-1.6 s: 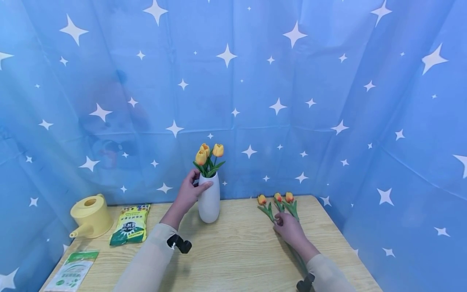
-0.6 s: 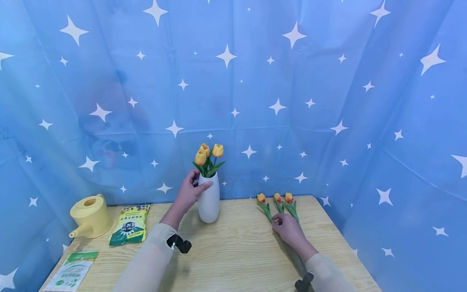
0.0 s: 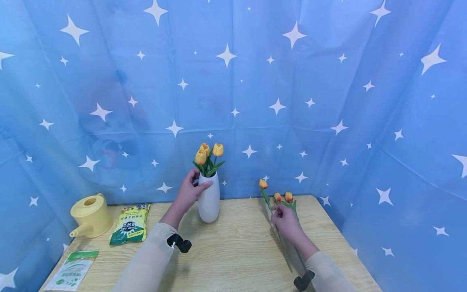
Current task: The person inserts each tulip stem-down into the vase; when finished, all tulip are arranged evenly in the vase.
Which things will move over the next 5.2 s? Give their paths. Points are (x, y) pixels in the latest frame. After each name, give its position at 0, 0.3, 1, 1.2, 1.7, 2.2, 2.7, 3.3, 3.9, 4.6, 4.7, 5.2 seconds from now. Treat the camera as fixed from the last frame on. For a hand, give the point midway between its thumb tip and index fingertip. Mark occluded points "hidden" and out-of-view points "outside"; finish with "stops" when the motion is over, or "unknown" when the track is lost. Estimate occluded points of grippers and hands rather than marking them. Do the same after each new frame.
yellow-orange tulip: (266, 199) (270, 189) (277, 180) (277, 177) (281, 172) (283, 163) (285, 151) (280, 143) (260, 140) (234, 150) (233, 152) (223, 159)
right hand: (278, 213) (279, 206) (278, 195) (277, 193) (273, 184) (272, 172) (271, 157) (266, 148) (250, 146) (229, 159) (227, 160) (224, 166)

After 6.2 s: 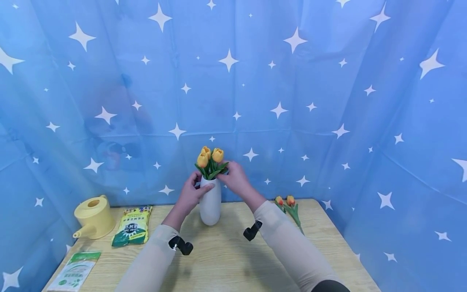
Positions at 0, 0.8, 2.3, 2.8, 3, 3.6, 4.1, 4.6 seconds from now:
right hand: (220, 172) (223, 171) (273, 194) (289, 212) (289, 215) (291, 222) stops

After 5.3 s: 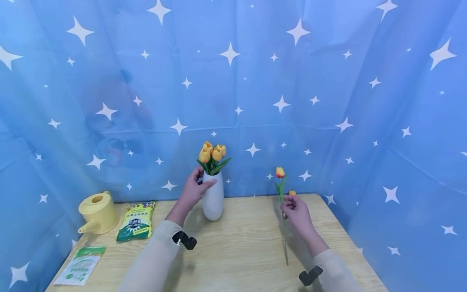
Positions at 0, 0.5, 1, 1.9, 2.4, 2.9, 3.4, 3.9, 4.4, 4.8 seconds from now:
yellow-orange tulip: (281, 190) (279, 174) (280, 159) (270, 145) (245, 150) (229, 156) (225, 157) (222, 160) (218, 165) (218, 165)
right hand: (288, 203) (279, 187) (273, 166) (262, 149) (241, 156) (228, 162) (228, 162) (225, 164) stops

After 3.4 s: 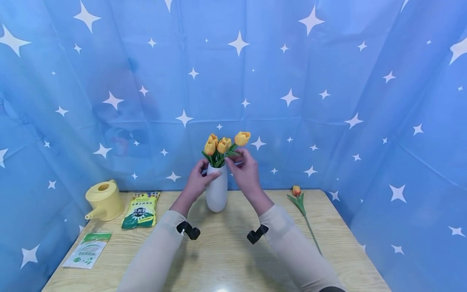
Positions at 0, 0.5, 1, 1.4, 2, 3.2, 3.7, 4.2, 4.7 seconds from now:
yellow-orange tulip: (231, 151) (227, 154) (223, 158) (223, 158) (222, 159) hidden hidden hidden hidden
right hand: (233, 156) (230, 158) (226, 163) (228, 161) (227, 166) (246, 174) (268, 184) (286, 193) (311, 208)

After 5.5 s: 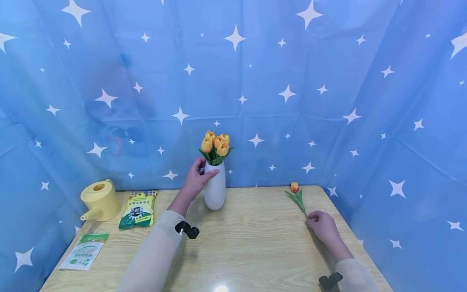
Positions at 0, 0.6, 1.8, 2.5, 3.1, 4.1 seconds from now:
yellow-orange tulip: (298, 200) (296, 194) (306, 170) (303, 163) (294, 144) (269, 125)
right hand: (314, 220) (312, 215) (302, 191) (286, 178) (271, 157) (249, 142)

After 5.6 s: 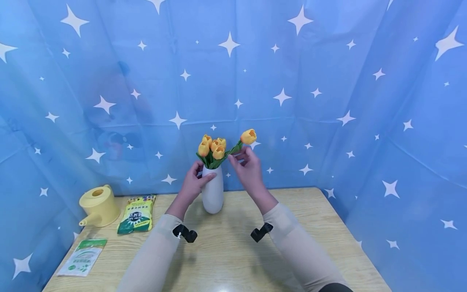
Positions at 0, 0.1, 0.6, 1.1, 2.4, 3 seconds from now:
yellow-orange tulip: (236, 149) (236, 149) (234, 149) (224, 156) (223, 158) (222, 160)
right hand: (236, 154) (237, 152) (236, 155) (228, 160) (226, 160) (224, 163)

